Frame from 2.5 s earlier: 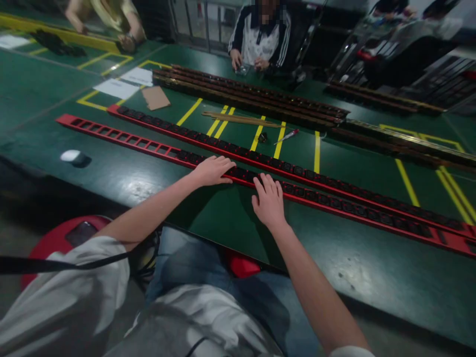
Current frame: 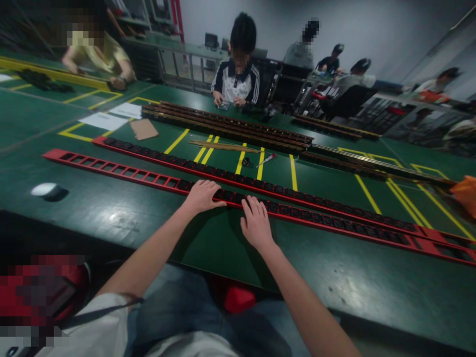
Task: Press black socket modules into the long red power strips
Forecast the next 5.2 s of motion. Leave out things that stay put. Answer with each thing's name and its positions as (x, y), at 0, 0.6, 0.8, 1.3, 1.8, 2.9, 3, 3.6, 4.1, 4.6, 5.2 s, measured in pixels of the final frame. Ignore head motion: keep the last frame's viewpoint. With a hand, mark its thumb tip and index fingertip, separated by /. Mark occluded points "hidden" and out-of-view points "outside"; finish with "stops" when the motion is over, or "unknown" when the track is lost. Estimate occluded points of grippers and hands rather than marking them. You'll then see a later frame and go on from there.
left hand: (226, 204)/(221, 192) (223, 202)/(219, 192) (224, 203)/(219, 192) (223, 202)/(218, 192) (224, 203)/(219, 192) (223, 201)/(218, 193) (223, 201)/(219, 193) (222, 201)/(220, 192) (222, 202)/(220, 192) (206, 199)/(204, 187) (205, 197)/(203, 187)
right hand: (244, 218)/(241, 201) (233, 212)/(229, 195) (234, 212)/(231, 193) (234, 212)/(229, 197) (234, 212)/(229, 194) (224, 207)/(219, 190) (224, 207)/(219, 190) (224, 207)/(218, 191) (224, 208)/(219, 193) (224, 208)/(219, 195) (211, 205)/(212, 191)

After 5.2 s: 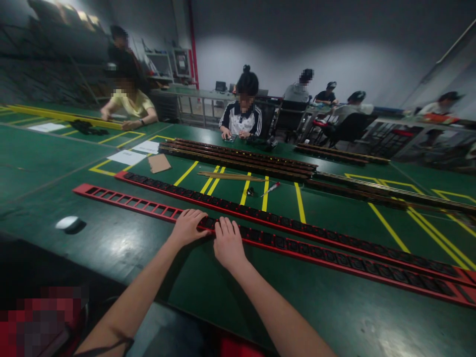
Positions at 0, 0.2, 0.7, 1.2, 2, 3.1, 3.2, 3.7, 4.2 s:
left hand: (208, 229)/(207, 218) (209, 229)/(207, 218) (209, 229)/(207, 218) (210, 230)/(207, 218) (209, 229)/(207, 218) (202, 226)/(206, 218) (202, 226)/(207, 217) (196, 225)/(195, 213) (196, 224)/(197, 214)
right hand: (214, 237)/(215, 222) (215, 240)/(214, 223) (213, 240)/(211, 224) (214, 239)/(211, 220) (214, 240)/(211, 224) (203, 234)/(202, 218) stops

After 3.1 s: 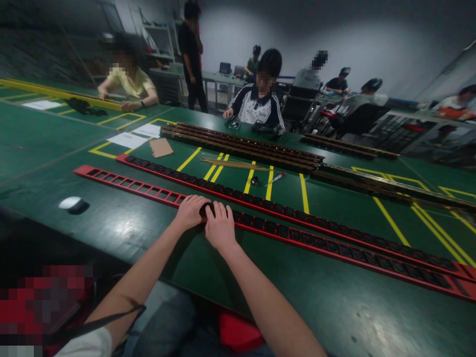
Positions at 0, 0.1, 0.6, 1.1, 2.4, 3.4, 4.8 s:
red power strip frame with empty slots: (264, 226) (264, 226) (264, 226) (264, 226) (264, 226) (264, 226) (255, 231)
left hand: (206, 212)/(211, 205) (206, 212)/(211, 203) (200, 211)/(199, 200) (200, 210)/(201, 200) (197, 209)/(200, 200) (206, 214)/(203, 202) (213, 220)/(208, 210)
right hand: (207, 220)/(206, 205) (208, 221)/(206, 204) (208, 222)/(204, 207) (206, 220)/(204, 207) (198, 220)/(194, 200) (311, 252)/(312, 237) (310, 249)/(311, 244)

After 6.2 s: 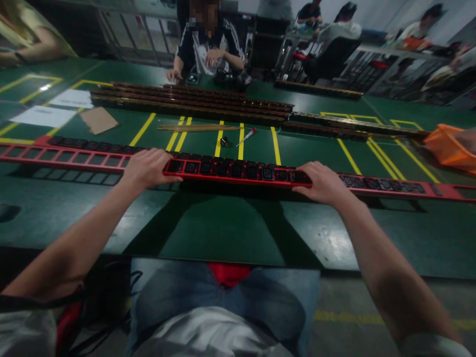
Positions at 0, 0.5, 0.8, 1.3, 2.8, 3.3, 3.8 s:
red power strip frame with empty slots: (232, 173) (229, 142) (229, 145) (225, 148) stops
red power strip fully fitted with black sockets: (234, 166) (234, 166) (234, 166) (227, 161) (275, 239) (303, 245) (271, 237)
left hand: (183, 176)/(169, 162) (187, 143)/(171, 130) (188, 150)/(178, 134) (192, 159)/(188, 148) (202, 233)/(190, 213) (234, 245)/(219, 226) (200, 240)/(188, 221)
right hand: (292, 185)/(294, 172) (272, 156)/(288, 145) (270, 159)/(276, 150) (268, 177)/(273, 160) unknown

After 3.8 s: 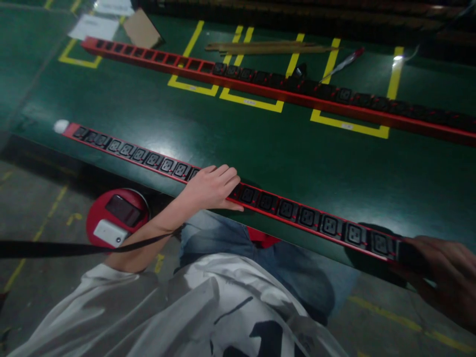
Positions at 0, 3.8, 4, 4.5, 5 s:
red power strip frame with empty slots: (297, 88) (295, 98) (295, 104) (292, 111) (293, 111)
red power strip fully fitted with black sockets: (331, 227) (252, 191) stops
left hand: (245, 207)/(233, 183) (209, 82)/(194, 72) (210, 88)/(200, 79) (227, 104)/(221, 98) (291, 112)/(287, 104)
right hand: (391, 262)/(389, 245) (396, 134)/(408, 129) (394, 134)/(396, 124) (379, 142)/(383, 141) (310, 123)/(312, 108)

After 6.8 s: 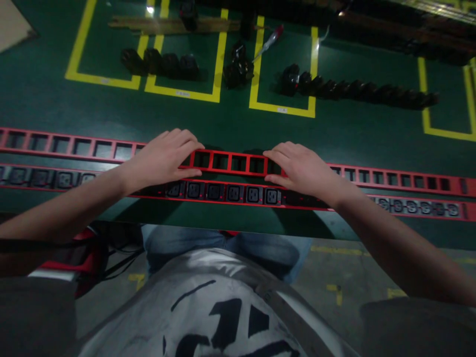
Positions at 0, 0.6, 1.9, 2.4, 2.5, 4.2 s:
red power strip frame with empty slots: (227, 164) (226, 185) stops
red power strip fully fitted with black sockets: (205, 191) (205, 191) (213, 146) (213, 154) (214, 156) (3, 128)
left hand: (199, 171)/(199, 153) (175, 199)/(158, 180) (184, 152)/(171, 138) (184, 160)/(175, 145) (184, 160)/(175, 144) (37, 122)/(23, 115)
right hand: (266, 176)/(263, 158) (276, 207)/(281, 187) (284, 162)/(285, 149) (282, 170)/(284, 151) (283, 169)/(286, 151) (169, 154)/(167, 135)

